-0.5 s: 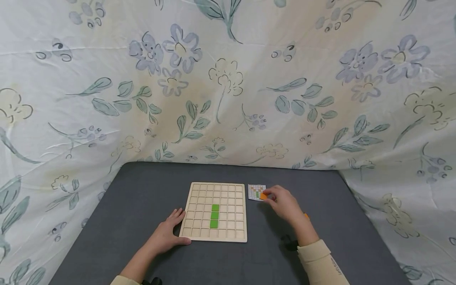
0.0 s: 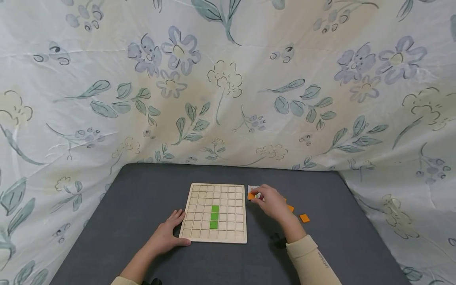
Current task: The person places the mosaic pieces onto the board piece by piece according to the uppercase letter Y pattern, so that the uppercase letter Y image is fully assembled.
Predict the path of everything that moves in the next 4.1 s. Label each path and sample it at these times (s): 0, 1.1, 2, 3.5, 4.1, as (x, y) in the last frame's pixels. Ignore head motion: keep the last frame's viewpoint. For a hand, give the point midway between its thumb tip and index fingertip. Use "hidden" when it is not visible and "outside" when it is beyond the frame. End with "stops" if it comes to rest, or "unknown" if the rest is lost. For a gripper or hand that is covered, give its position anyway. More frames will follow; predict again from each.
orange square tile: (251, 196) (220, 199) (203, 196) stops
right hand: (252, 199) (221, 201) (203, 196) (221, 200) (250, 205)

